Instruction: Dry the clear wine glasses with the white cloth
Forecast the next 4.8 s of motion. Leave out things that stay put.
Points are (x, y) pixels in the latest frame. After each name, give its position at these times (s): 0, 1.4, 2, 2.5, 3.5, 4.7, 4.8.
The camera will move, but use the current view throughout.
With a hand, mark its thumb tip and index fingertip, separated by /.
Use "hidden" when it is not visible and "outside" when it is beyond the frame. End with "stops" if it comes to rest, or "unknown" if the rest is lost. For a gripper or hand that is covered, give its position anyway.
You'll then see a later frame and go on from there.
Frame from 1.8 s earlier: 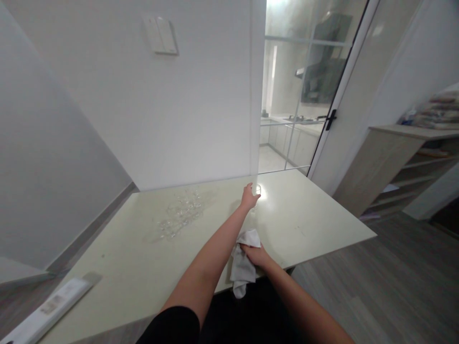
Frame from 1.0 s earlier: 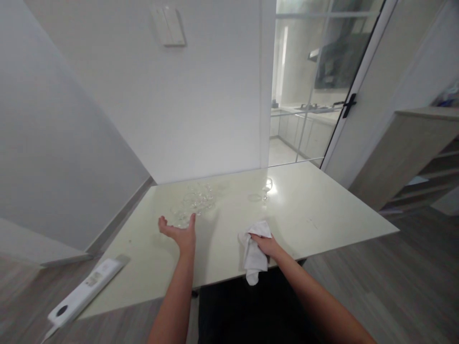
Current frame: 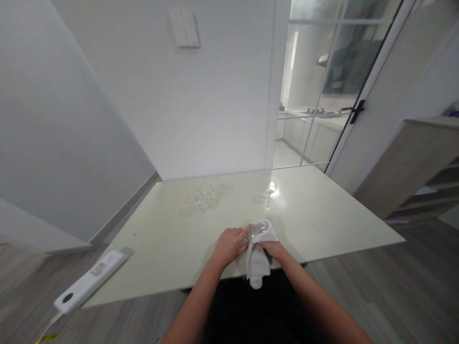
white cloth: hidden (258, 258) (258, 255) (254, 251) (267, 260) stops
clear wine glass: (254, 232) (251, 238) (249, 236) (247, 234) (253, 244) stops
left hand: (248, 243)/(253, 228) (240, 232)/(236, 240) (237, 226)/(233, 237) (230, 223)/(230, 235) (242, 231)/(238, 241) stops

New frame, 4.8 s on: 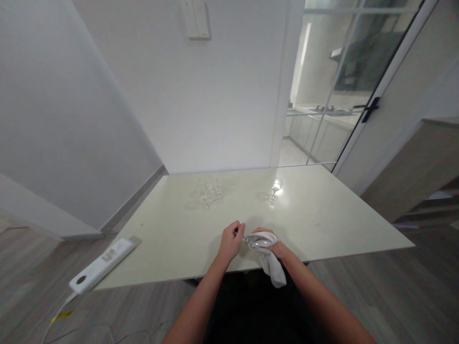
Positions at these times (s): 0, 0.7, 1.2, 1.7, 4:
white cloth: (269, 257) (265, 253) (268, 249) (260, 267) hidden
clear wine glass: (256, 242) (251, 237) (268, 226) (253, 240) (260, 267)
left hand: (244, 225)/(241, 236) (232, 220)/(235, 233) (261, 239)/(261, 241) (261, 245)/(254, 225) (263, 279)/(270, 256)
right hand: (257, 246)/(253, 240) (259, 239)/(256, 232) (265, 229)/(264, 224) (251, 259)/(247, 253) unknown

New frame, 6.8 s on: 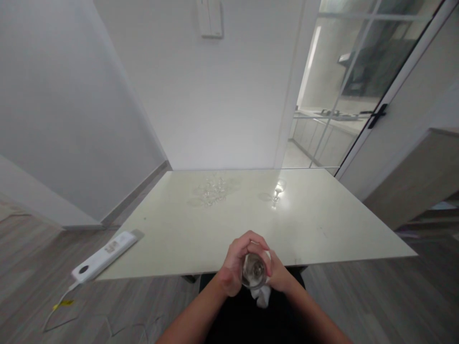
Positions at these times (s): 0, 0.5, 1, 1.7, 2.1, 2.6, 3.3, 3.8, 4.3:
white cloth: hidden (260, 279) (261, 273) (263, 271) (271, 257) stops
clear wine glass: (254, 269) (258, 273) (258, 273) (252, 256) (237, 229) (255, 204) (277, 197) (280, 196) (282, 194)
left hand: (221, 279)/(266, 251) (255, 343)/(272, 263) unknown

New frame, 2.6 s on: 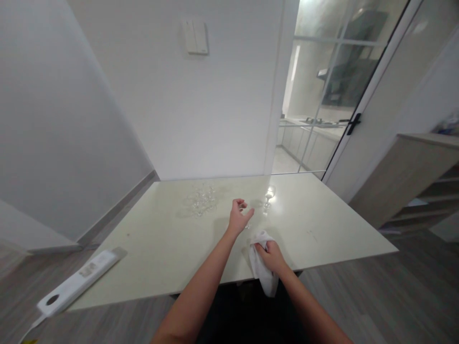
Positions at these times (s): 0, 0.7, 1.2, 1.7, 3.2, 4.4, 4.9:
clear wine glass: (246, 212) (268, 203) (271, 202) stops
left hand: (252, 210)/(244, 203) (268, 217)/(266, 211) (269, 214)/(268, 212) (271, 211)/(268, 209) (273, 217)/(272, 217) (272, 217)/(272, 216) (270, 212)/(270, 213)
right hand: (256, 244)/(253, 243) (256, 244)/(255, 248) (256, 244)/(255, 248) (257, 244)/(254, 246) (257, 244)/(255, 246) (256, 244)/(255, 246) (269, 236)/(264, 235)

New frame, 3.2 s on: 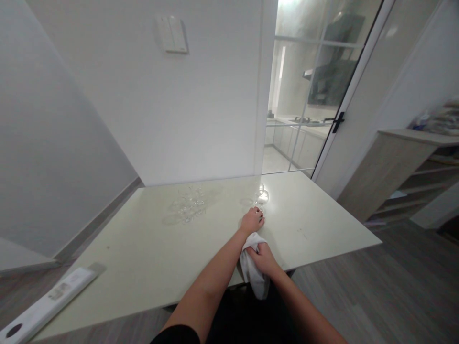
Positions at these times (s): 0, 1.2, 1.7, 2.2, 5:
white cloth: (254, 268) (254, 267) (256, 262) (262, 250) hidden
left hand: (264, 218)/(263, 218) (263, 218)/(263, 217) (261, 213)/(261, 214) (248, 233)/(250, 234) (194, 212)/(175, 205)
right hand: (247, 247)/(246, 249) (247, 247)/(246, 249) (260, 238)/(255, 238) (276, 234)/(256, 231) unknown

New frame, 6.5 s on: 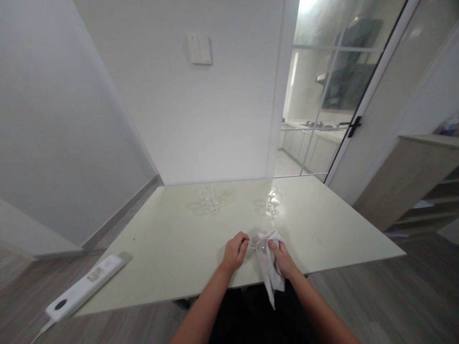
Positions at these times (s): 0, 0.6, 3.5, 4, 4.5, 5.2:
white cloth: (271, 267) (269, 266) (265, 256) (264, 258) (263, 256) (266, 260)
left hand: (248, 242)/(250, 242) (246, 238)/(248, 242) (244, 235)/(246, 242) (244, 234)/(246, 241) (243, 233)/(245, 241) (239, 235)/(241, 243)

